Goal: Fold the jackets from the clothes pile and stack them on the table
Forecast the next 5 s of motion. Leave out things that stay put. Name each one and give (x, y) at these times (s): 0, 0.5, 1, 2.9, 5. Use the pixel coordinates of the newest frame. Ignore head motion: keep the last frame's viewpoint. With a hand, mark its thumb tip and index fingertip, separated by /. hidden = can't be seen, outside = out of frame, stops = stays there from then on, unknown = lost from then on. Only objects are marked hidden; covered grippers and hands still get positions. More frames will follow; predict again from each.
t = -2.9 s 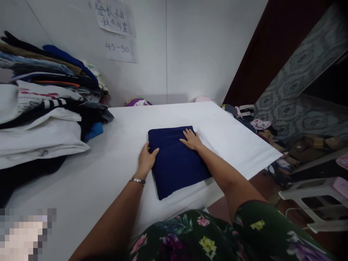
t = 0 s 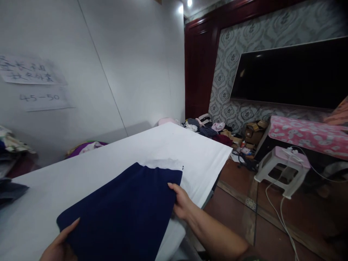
folded navy blue jacket: (128, 212) (172, 153) (191, 152) (196, 152) hidden
left hand: (86, 219)/(84, 214) (140, 145)/(142, 141) (168, 162)/(167, 163) (158, 182)/(160, 182) unknown
right hand: (168, 186)/(162, 188) (199, 145)/(195, 143) (213, 151)/(212, 152) (206, 135)/(207, 135) (106, 246)/(98, 241)

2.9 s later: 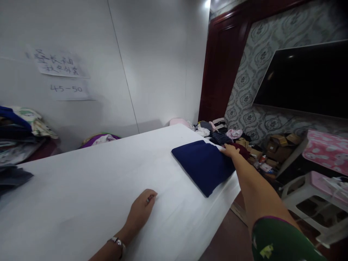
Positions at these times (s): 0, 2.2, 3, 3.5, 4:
folded navy blue jacket: (206, 164) hidden (202, 174) stops
light grey zip jacket with dark sleeves: hidden hidden hidden (57, 224) (62, 254)
right hand: (220, 144)/(222, 144) outside (78, 255)/(76, 251) unknown

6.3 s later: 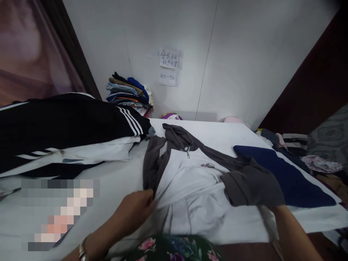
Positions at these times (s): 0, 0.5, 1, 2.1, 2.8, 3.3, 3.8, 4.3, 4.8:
light grey zip jacket with dark sleeves: (193, 181) (192, 180) (188, 180) (202, 115) (186, 156) (190, 155) (188, 174) stops
left hand: (154, 199)/(147, 206) (174, 152)/(169, 151) (176, 153)/(170, 152) (178, 40)/(170, 40) (159, 166)/(156, 162) (153, 166)/(152, 164) unknown

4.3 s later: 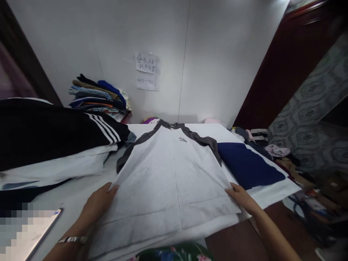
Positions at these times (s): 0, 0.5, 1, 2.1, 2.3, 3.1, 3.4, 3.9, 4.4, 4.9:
light grey zip jacket with dark sleeves: (171, 176) (172, 176) (171, 176) (160, 177) (159, 177) (159, 179) (160, 176) (160, 178) (163, 178) (163, 181)
left hand: (117, 184)/(114, 187) (149, 195)/(150, 186) (158, 183)/(159, 179) (164, 88)/(162, 88) (150, 101)/(148, 100) (189, 173)/(192, 167) (182, 179)/(182, 176) (171, 185)/(168, 177) (178, 190)/(171, 179) (167, 198)/(166, 188)
right hand: (226, 186)/(223, 182) (215, 159)/(216, 160) (229, 115)/(228, 118) (181, 184)/(180, 172) (165, 193)/(163, 185) (191, 156)/(184, 156) (188, 163)/(185, 159) (193, 164)/(198, 154) (193, 173)/(198, 162) (199, 184)/(204, 171)

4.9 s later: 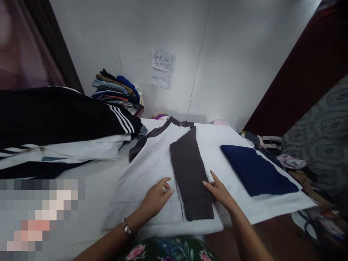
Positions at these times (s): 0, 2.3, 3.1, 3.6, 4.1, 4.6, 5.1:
light grey zip jacket with dark sleeves: (170, 174) hidden (175, 65) (178, 156) (176, 167) (178, 162) (178, 162)

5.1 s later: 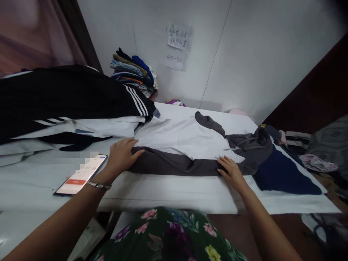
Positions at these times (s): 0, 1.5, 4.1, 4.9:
left hand: (143, 151)/(140, 142) (145, 146)/(137, 149) (161, 124)/(163, 122) (162, 123)/(161, 120)
right hand: (219, 170)/(215, 161) (213, 151)/(213, 152) (210, 120)/(212, 124) (210, 128)/(210, 133)

